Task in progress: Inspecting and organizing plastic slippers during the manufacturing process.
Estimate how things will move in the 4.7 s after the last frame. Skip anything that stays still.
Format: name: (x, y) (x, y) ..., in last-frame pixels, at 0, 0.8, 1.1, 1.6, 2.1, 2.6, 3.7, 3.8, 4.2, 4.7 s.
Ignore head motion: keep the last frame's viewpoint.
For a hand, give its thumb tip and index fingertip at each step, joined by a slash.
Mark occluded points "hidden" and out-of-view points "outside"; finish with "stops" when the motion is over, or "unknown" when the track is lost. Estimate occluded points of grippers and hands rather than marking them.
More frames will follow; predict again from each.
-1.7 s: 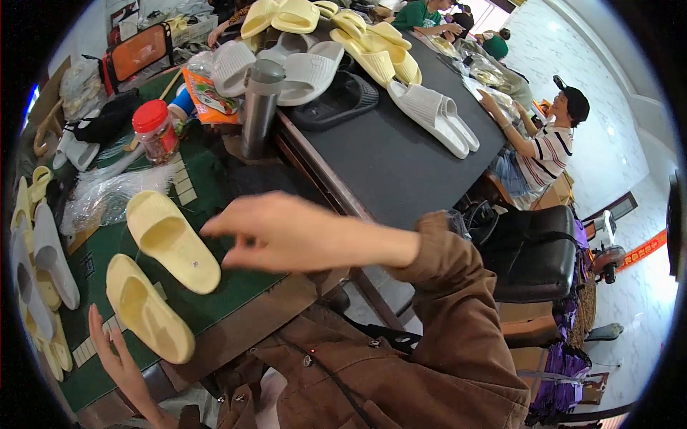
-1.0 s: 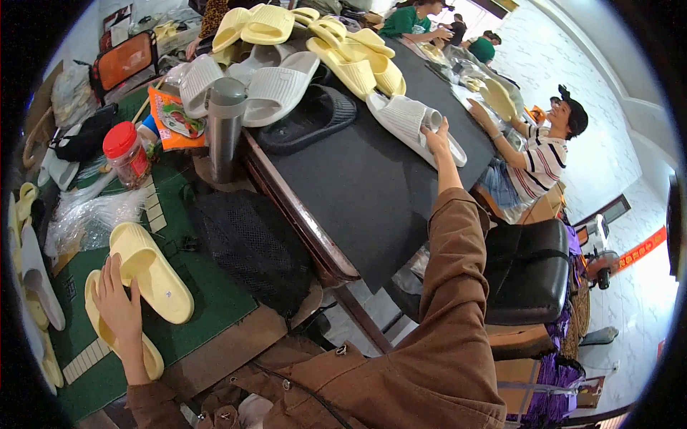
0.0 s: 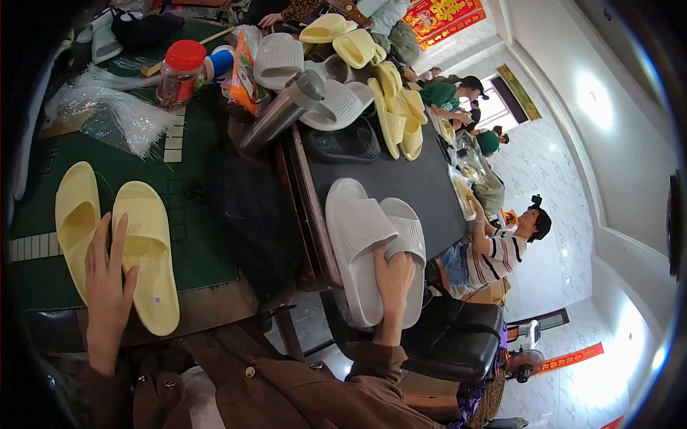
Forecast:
pair of yellow slippers: (116, 247) (107, 231) (115, 239) hidden hidden hidden hidden hidden hidden hidden
pair of light gray slippers: (374, 247) (365, 241) (359, 231) (358, 230) (365, 237) (391, 228) (442, 272) (397, 259) (377, 238) (378, 228)
left hand: (121, 269)/(117, 222) (117, 231)/(106, 214) (120, 246)/(112, 236) unknown
right hand: (380, 247)/(391, 250) (378, 247)/(389, 236) (373, 243)/(384, 232) (372, 241)/(387, 231) (378, 245)/(389, 234) (411, 243)/(414, 241) (485, 303)/(484, 302) (395, 269)/(395, 270) (403, 255)/(404, 254) (391, 236)/(401, 237)

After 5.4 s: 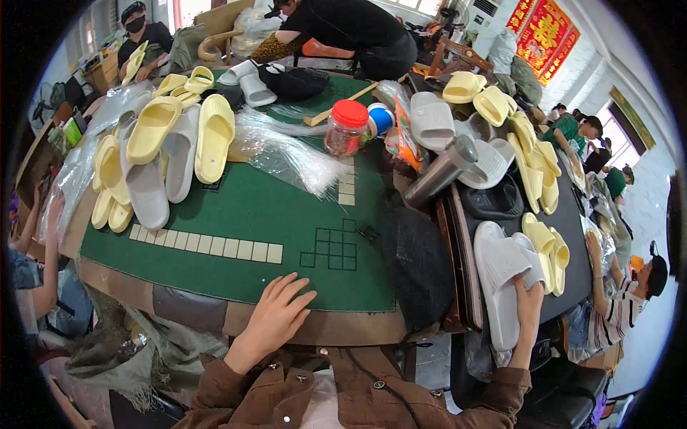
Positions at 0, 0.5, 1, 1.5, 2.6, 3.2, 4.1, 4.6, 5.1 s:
pair of light gray slippers: (507, 273) (380, 264) (290, 256) (303, 257) (297, 269) (265, 287) (82, 205) (111, 221) (111, 221)
pair of yellow slippers: (546, 252) (546, 252) (546, 252) (546, 252) (522, 273) (512, 283) (506, 288) (476, 275) (304, 254)
left hand: (305, 312)/(313, 294) (254, 288)/(256, 264) (237, 284)/(230, 253) (290, 290)/(283, 249) (289, 289)/(292, 265) (275, 289)/(274, 271) (80, 234)/(74, 220) (201, 259)/(207, 242) (216, 268)/(211, 244)
right hand: (522, 275)/(528, 280) (414, 270)/(415, 245) (345, 308)/(335, 277) (511, 283)/(506, 272) (524, 275)/(525, 270) (516, 286)/(518, 277) (509, 292)/(509, 288) (492, 283)/(489, 275) (302, 301)/(296, 262)

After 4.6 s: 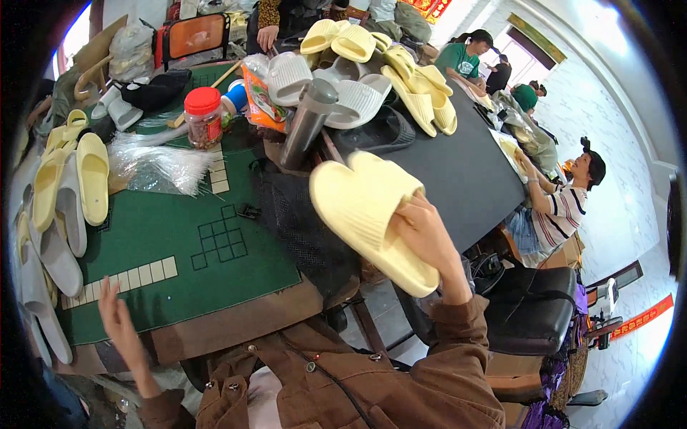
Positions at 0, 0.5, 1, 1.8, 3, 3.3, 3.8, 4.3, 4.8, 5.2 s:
pair of yellow slippers: (370, 218) (183, 260) (192, 257) (186, 271) (142, 294) (154, 278) (135, 289) stops
pair of yellow slippers: hidden (519, 174) (519, 174) (449, 193) (226, 268) stops
left hand: (117, 303)/(116, 284) (129, 306)/(117, 284) (171, 309)/(164, 286) (191, 284)/(179, 261) (161, 295)/(142, 278) (182, 277)/(157, 265) (154, 292)/(132, 278) stops
right hand: (394, 220)/(388, 213) (208, 306)/(190, 269) (328, 277)/(306, 244) (459, 182)/(476, 166) (234, 222)/(230, 217) (262, 141)/(257, 135) (260, 140)/(260, 139) (254, 139)/(254, 141) (256, 139)/(253, 136) (250, 143)/(246, 142)

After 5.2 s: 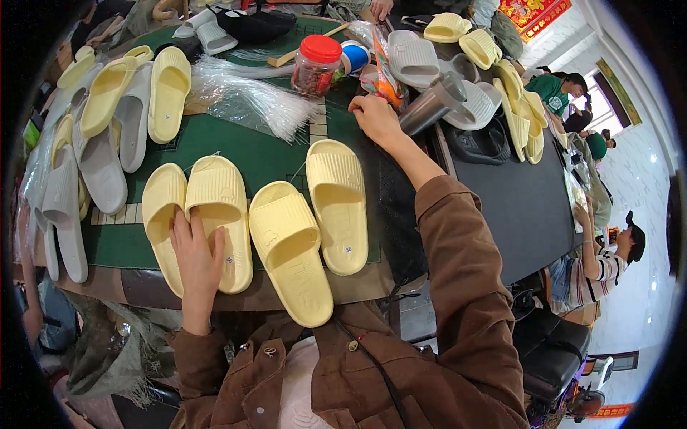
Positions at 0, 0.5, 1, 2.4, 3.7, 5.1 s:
pair of yellow slippers: (198, 223) (198, 221) (176, 218) (100, 172) stops
pair of yellow slippers: (313, 230) (313, 230) (313, 230) (292, 224) (324, 252) (319, 242)
pair of light gray ribbed slippers: (442, 82) (442, 82) (442, 82) (442, 82) (442, 82) (462, 89)
left hand: (215, 231)/(193, 209) (219, 227)/(197, 205) (191, 231)/(176, 209) (233, 203)/(246, 168) (284, 221)/(296, 226) (298, 243)/(295, 246)
right hand: (356, 108)/(351, 106) (349, 85)/(343, 87) (511, 169)/(496, 164) (315, 173)/(313, 172) (423, 209)/(417, 188) (466, 86)/(452, 50)

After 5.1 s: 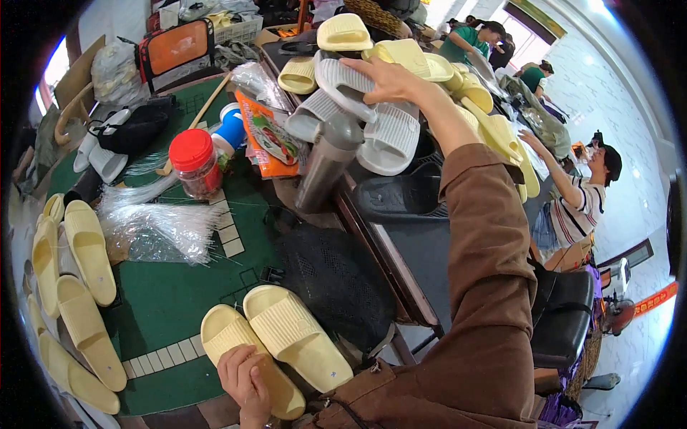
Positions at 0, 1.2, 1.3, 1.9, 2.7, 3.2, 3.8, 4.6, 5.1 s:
pair of light gray ribbed slippers: (365, 107) (419, 88) (427, 93) (451, 103) (463, 152) stops
pair of gray ribbed slippers: (317, 114) (317, 114) (317, 114) (317, 114) (317, 114) (314, 109) (383, 103) (389, 154) (388, 145)
right hand: (370, 100)/(340, 63) (436, 69)/(398, 48) (441, 74)/(406, 52) (491, 75)/(471, 53) (428, 84)/(419, 60) (326, 129)/(325, 86) (410, 117)/(378, 84) (424, 172)/(390, 152) (417, 160)/(385, 124)

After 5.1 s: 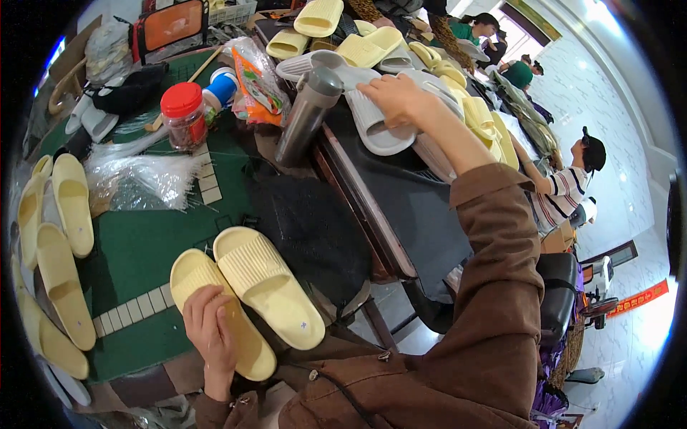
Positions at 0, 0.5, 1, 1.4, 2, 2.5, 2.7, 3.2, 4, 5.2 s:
pair of gray ribbed slippers: (365, 102) (368, 108) (368, 108) (368, 108) (355, 94) (375, 128) stops
thin clear plastic tie: hidden hidden (209, 403) (188, 357) hidden hidden hidden (212, 370) hidden (229, 343)
left hand: (221, 305)/(223, 300) (217, 301)/(220, 294) (231, 338)/(255, 316) (216, 314)/(220, 291) (230, 313)/(237, 295) (226, 307)/(233, 289) (227, 310)/(232, 289) (237, 307)/(242, 278) (119, 344)/(103, 314) (229, 355)/(226, 338)
right hand: (394, 121)/(364, 88) (373, 86)/(364, 62) (281, 334)/(258, 317) (348, 138)/(331, 128) (335, 59)/(317, 48) (370, 66)/(354, 51) (359, 81)/(334, 59) (306, 329)/(279, 296) (318, 282)/(304, 275) (300, 304)/(283, 296)

